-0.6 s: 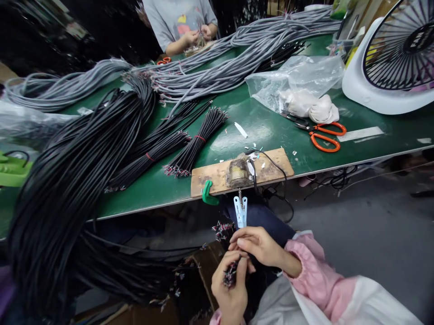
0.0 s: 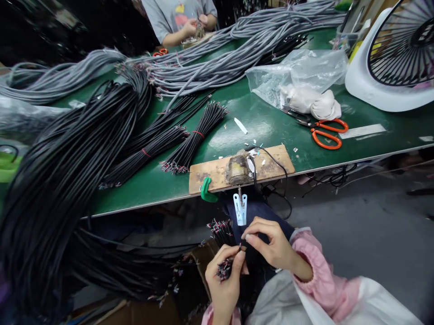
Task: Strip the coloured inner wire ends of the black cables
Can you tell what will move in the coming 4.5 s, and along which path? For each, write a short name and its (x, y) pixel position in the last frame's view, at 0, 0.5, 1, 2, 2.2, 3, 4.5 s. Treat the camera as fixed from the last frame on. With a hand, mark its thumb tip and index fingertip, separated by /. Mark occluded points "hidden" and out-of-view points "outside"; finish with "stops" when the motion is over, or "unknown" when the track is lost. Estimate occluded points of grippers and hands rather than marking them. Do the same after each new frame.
left hand: (243, 251)/(245, 253) (245, 251)/(252, 260) (244, 248)/(249, 262) (245, 251)/(246, 262) (249, 253)/(252, 262) (248, 253)/(250, 263) (241, 252)/(247, 264)
right hand: (245, 237)/(241, 242) (244, 247)/(236, 247) (244, 245)/(244, 248) (243, 248)/(240, 249) (246, 245)/(245, 252) (251, 235)/(252, 241) (246, 247)/(243, 251)

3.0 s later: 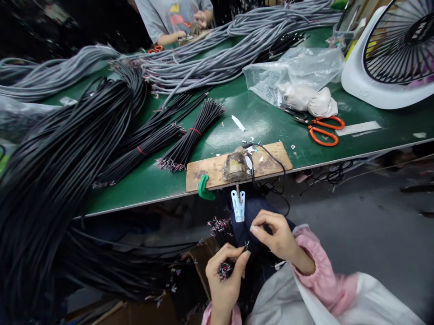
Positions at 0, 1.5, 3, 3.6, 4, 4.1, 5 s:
bunch of black cables with coloured wire ends: (225, 269) (222, 267) (215, 245) (216, 243) (216, 245) (216, 248) (223, 264)
left hand: (247, 250)/(248, 260) (239, 249)/(245, 261) (239, 227)/(240, 232) (241, 226)/(242, 232) (241, 229)/(243, 234) (240, 232)/(242, 237) (241, 246)/(244, 264)
right hand: (249, 231)/(250, 238) (244, 244)/(242, 248) (245, 190)/(234, 207) (246, 188)/(234, 210) (250, 198)/(241, 216) (250, 205)/(245, 221) (240, 250)/(239, 252)

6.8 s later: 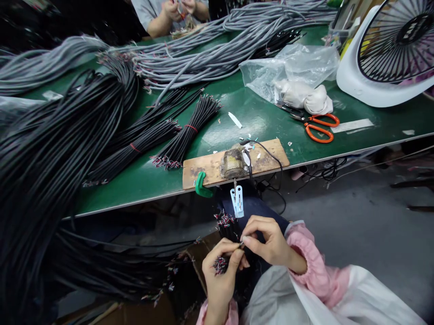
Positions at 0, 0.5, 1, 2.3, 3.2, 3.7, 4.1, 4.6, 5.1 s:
right hand: (242, 238)/(242, 245) (245, 236)/(245, 243) (247, 237)/(247, 246) (248, 238)/(247, 244) (246, 243)/(243, 243) (242, 248)/(238, 242) (242, 241)/(244, 244) (242, 251)/(237, 242) (244, 243)/(244, 245)

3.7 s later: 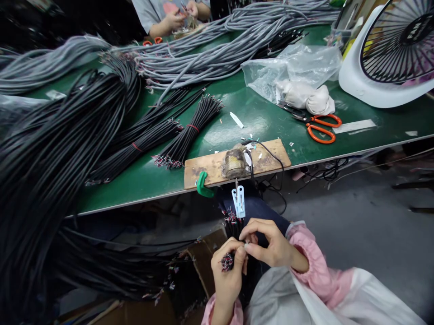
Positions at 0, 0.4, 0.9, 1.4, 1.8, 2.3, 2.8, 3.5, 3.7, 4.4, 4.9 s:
left hand: (243, 243)/(246, 260) (245, 244)/(248, 251) (237, 245)/(244, 256) (242, 247)/(242, 251) (241, 246)/(246, 256) (238, 246)/(242, 251) (240, 246)/(242, 245) (234, 253)/(236, 251) (239, 255)/(242, 260) (246, 253)/(247, 263) (247, 251)/(248, 260)
right hand: (243, 248)/(239, 242) (243, 241)/(245, 244) (243, 251)/(238, 242) (245, 243)/(245, 245) (244, 241)/(240, 244) (247, 241)/(244, 242) (246, 242)/(242, 239) (243, 242)/(232, 240) (242, 233)/(234, 233) (244, 249)/(242, 252) (244, 248)/(242, 249)

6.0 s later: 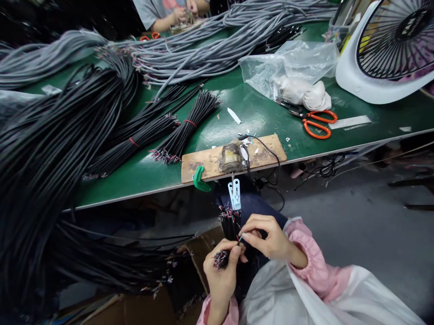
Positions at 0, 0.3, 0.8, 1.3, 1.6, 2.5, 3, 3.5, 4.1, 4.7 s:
left hand: (238, 243)/(242, 251) (240, 244)/(242, 252) (242, 243)/(243, 253) (240, 241)/(242, 250) (239, 240)/(241, 250) (240, 238)/(243, 244) (244, 246)/(247, 250) (240, 243)/(244, 248) (241, 242)/(244, 249) (243, 246)/(246, 242)
right hand: (243, 234)/(238, 237) (246, 236)/(240, 237) (243, 236)/(237, 237) (246, 233)/(238, 234) (244, 232)/(239, 231) (240, 232)/(243, 238) (244, 238)/(246, 244) (238, 243)/(237, 238) (245, 237)/(242, 243) (249, 230)/(250, 238)

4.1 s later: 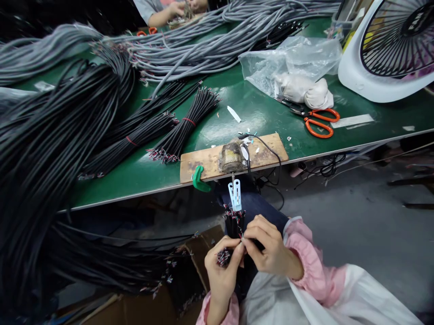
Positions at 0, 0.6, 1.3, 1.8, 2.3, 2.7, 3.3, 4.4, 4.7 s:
bunch of black cables with coloured wire ends: (224, 257) (226, 267) (226, 260) (225, 259) (228, 269) (227, 270) (218, 248) (215, 229) (215, 235)
left hand: (241, 242)/(245, 250) (244, 247)/(247, 242) (246, 244)/(248, 246) (246, 242)/(250, 243) (245, 248)/(247, 253) (244, 250)/(247, 258) (242, 236)/(238, 247) (239, 215)/(239, 227) (238, 221)/(240, 226)
right hand: (245, 239)/(243, 245) (250, 231)/(251, 239) (247, 238)/(244, 242) (249, 235)/(246, 242) (251, 240)/(247, 244) (250, 238)/(249, 239) (238, 213)/(241, 219) (242, 175)/(226, 198) (249, 185)/(230, 206)

